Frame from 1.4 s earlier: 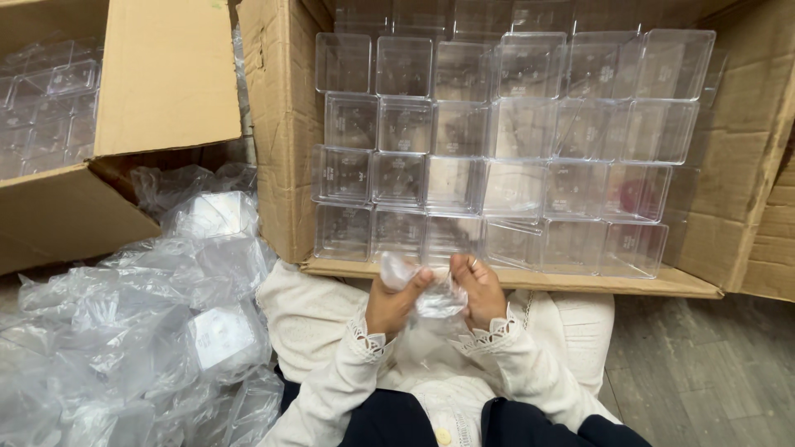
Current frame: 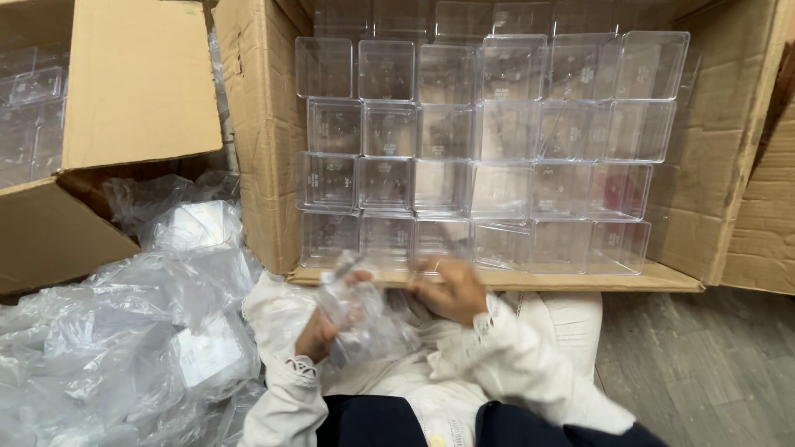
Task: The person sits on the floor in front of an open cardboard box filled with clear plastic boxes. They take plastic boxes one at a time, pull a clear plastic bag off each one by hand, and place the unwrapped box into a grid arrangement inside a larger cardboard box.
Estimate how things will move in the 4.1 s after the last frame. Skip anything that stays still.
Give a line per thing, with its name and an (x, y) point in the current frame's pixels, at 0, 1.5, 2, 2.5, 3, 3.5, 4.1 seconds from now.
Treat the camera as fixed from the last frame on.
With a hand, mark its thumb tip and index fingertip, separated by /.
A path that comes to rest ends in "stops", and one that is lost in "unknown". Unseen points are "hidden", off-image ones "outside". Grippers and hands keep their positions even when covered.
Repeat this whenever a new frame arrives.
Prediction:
clear plastic box: (437, 255) (414, 323) (411, 332) (387, 315) (399, 333) (419, 283) (423, 255)
clear plastic bag: (363, 320) (371, 307) (374, 312) (358, 325) (366, 366) (376, 321) (409, 376)
left hand: (343, 325)/(360, 272) (394, 351)/(400, 278) (391, 357)/(403, 287) (366, 314)/(387, 286) (365, 301)/(405, 314) (379, 288)/(387, 284) (349, 383)/(359, 373)
right hand: (411, 284)/(414, 261) (428, 335)/(427, 262) (431, 348)/(430, 277) (399, 310)/(399, 266) (417, 360)/(416, 290) (405, 309)/(402, 260) (479, 350)/(478, 348)

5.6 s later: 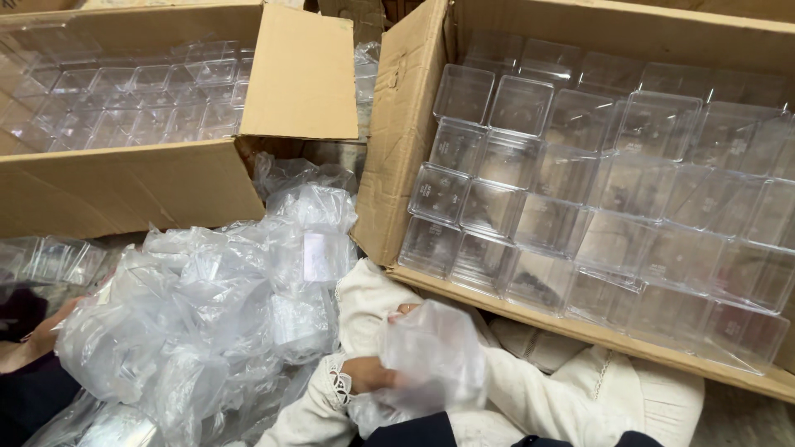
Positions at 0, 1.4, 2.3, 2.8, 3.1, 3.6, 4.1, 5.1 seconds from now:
clear plastic box: hidden (517, 257) (498, 300) (497, 309) (497, 324) (513, 309) (534, 288) (527, 288)
clear plastic bag: hidden (403, 341) (451, 331) (453, 337) (443, 367) (464, 324) (459, 324) (491, 365)
left hand: (390, 362)/(396, 363) (422, 302)/(430, 309) (482, 307)/(470, 251) (476, 294)/(478, 264) (467, 295)/(490, 290) (500, 320)/(495, 264) (482, 304)/(469, 265) (493, 342)/(496, 347)
right hand: (403, 334)/(399, 335) (501, 265)/(522, 230) (500, 321)/(521, 268) (495, 333)/(523, 274) (500, 368)/(513, 294) (512, 343)/(527, 286) (517, 321)/(545, 276) (536, 337)/(526, 348)

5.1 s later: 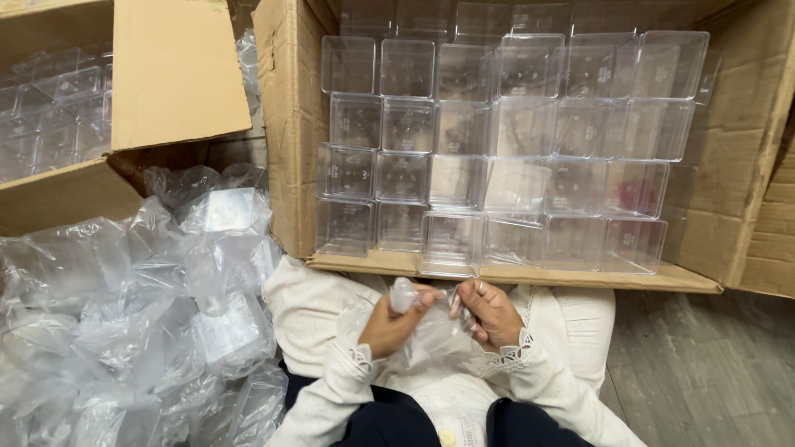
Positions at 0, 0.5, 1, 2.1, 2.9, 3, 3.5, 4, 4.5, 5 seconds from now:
clear plastic box: (451, 245) (451, 245) (440, 245) (182, 262) hidden hidden hidden hidden hidden hidden
clear plastic box: (343, 228) (343, 228) (343, 228) (343, 228) (343, 228) (343, 228) (343, 228) (361, 233) (367, 219) (425, 247)
clear plastic bag: (431, 325) (427, 349) (428, 281) (202, 285) hidden hidden hidden hidden hidden hidden
clear plastic bag: hidden hidden hidden hidden hidden hidden hidden hidden (339, 285) (392, 291)
left hand: (427, 303)/(433, 307) (395, 318)/(404, 325) (419, 227)/(420, 227) (178, 270)/(174, 306) (373, 309)/(367, 301) (357, 279)/(351, 271) (363, 225)/(328, 205) (369, 232)/(328, 223) (358, 226)/(332, 207) (421, 247)/(405, 239)
right hand: (468, 288)/(462, 301) (490, 306)/(488, 305) (473, 219)/(471, 224) (352, 306)/(346, 295) (427, 151)/(423, 144) (464, 194)/(462, 187) (464, 247)/(482, 211) (468, 266)/(477, 237) (506, 223)/(526, 166) (536, 236)/(538, 222)

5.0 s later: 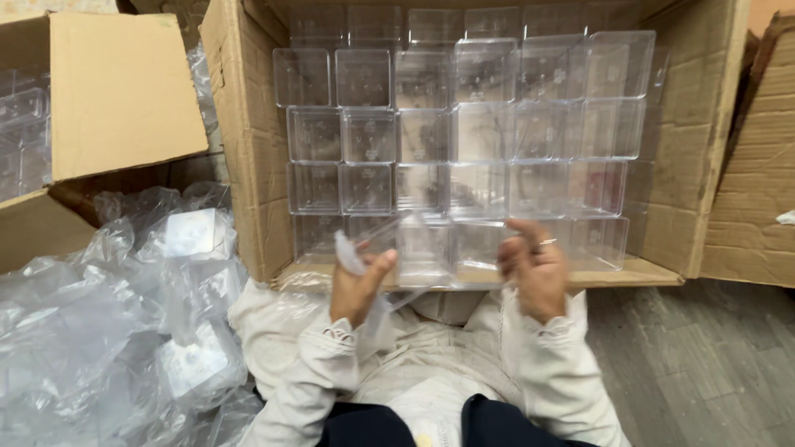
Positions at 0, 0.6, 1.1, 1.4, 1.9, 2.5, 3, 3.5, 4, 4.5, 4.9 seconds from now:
clear plastic box: (395, 258) (416, 284) (418, 296) (464, 275) (430, 249) stops
clear plastic box: hidden hidden hidden (319, 244) (320, 213) (393, 294) (402, 304) (420, 312) (411, 327) (552, 255) (540, 251)
clear plastic bag: (366, 304) (378, 328) (382, 337) (346, 296) (317, 292) (365, 347) (375, 358) (376, 351) (375, 356) (395, 330) (472, 312)
left hand: (392, 258)/(377, 249) (408, 284)/(394, 260) (404, 312)/(390, 275) (369, 261)/(329, 247) (313, 230)/(306, 230) (359, 304)/(371, 260) (394, 324)/(388, 269) (385, 315)/(397, 283) (410, 347)/(390, 281) (414, 280)/(424, 274) (464, 248)/(491, 247)
right hand: (504, 238)/(506, 225) (432, 304)/(447, 256) (425, 334)/(450, 267) (458, 298)/(494, 243) (430, 280)/(413, 234) (396, 331)/(418, 264) (410, 334)/(426, 267) (436, 365)/(427, 291) (426, 355)/(423, 290) (521, 254)/(574, 225) (521, 274)/(553, 240)

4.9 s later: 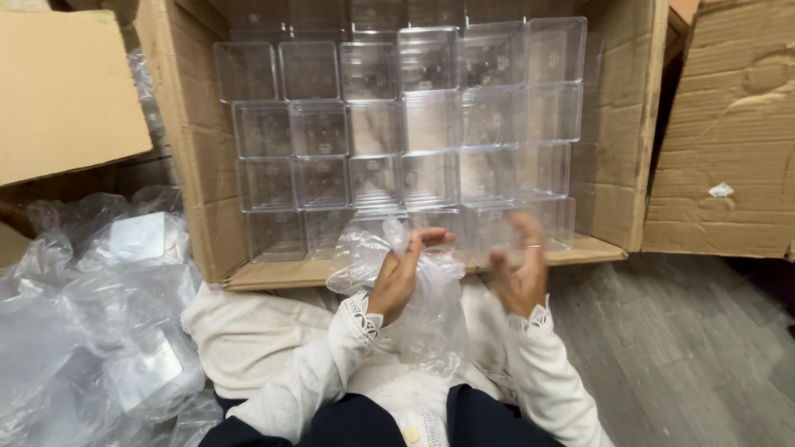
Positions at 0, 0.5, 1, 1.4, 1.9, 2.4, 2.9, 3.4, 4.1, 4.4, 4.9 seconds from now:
clear plastic box: (491, 233) (491, 233) (491, 233) (471, 305) (524, 310) (506, 326) (418, 321) (230, 349) hidden hidden hidden
clear plastic bag: (429, 298) (458, 295) (471, 308) (467, 316) (514, 317) (499, 334) (415, 347) (234, 354) hidden hidden hidden
clear plastic bag: hidden hidden hidden hidden hidden hidden hidden hidden (232, 318) (280, 318) (305, 314)
left hand: (417, 236)/(445, 234) (464, 269)/(464, 268) (469, 268)/(473, 283) (442, 262)/(451, 261) (490, 265)/(493, 269) (472, 283)/(479, 291) (385, 262)/(382, 273) (174, 348)/(188, 345) (213, 288)/(226, 265) (277, 282)/(279, 270) (314, 283)/(315, 277)
right hand: (476, 258)/(506, 224) (509, 272)/(508, 267) (517, 273)/(513, 277) (552, 280)/(550, 261) (574, 294)/(561, 291) (555, 303)/(533, 294) (476, 256)/(461, 272) (322, 276)/(319, 264) (281, 301)/(276, 280) (325, 276)/(323, 266) (351, 277)/(346, 277)

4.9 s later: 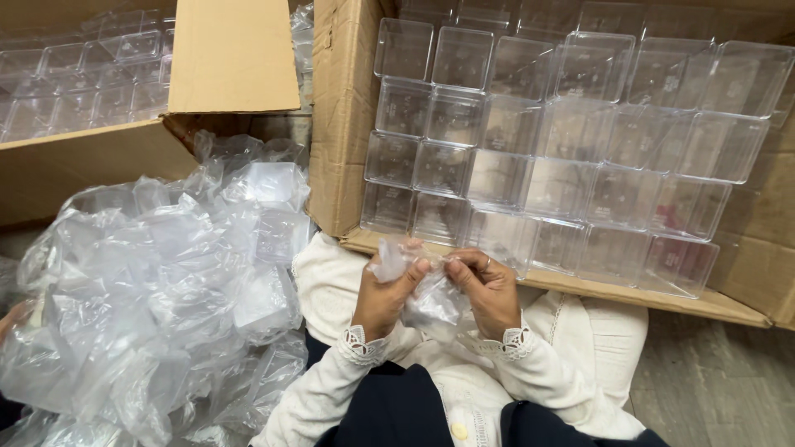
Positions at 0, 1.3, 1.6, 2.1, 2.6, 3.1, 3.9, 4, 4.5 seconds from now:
clear plastic box: (499, 242) (364, 319) (359, 345) (210, 209) (178, 179) stops
clear plastic bag: (429, 292) (364, 328) (357, 351) (221, 234) (185, 206) stops
clear plastic bag: hidden hidden hidden hidden (280, 262) (411, 293) (441, 332) (428, 334) (341, 309)
left hand: (424, 264)/(423, 259) (336, 289)/(340, 288) (355, 332)/(360, 344) (225, 234)/(213, 253) (298, 244)/(302, 233) (401, 254)/(403, 244) (435, 295)/(436, 310) (420, 298)/(423, 298) (333, 254)/(328, 245)
right hand: (454, 268)/(448, 266) (399, 290)/(397, 306) (378, 297)/(377, 311) (386, 297)/(386, 282) (385, 284)/(382, 257) (433, 279)/(438, 252) (484, 280)/(482, 297) (480, 284)/(483, 286) (485, 248)/(497, 224)

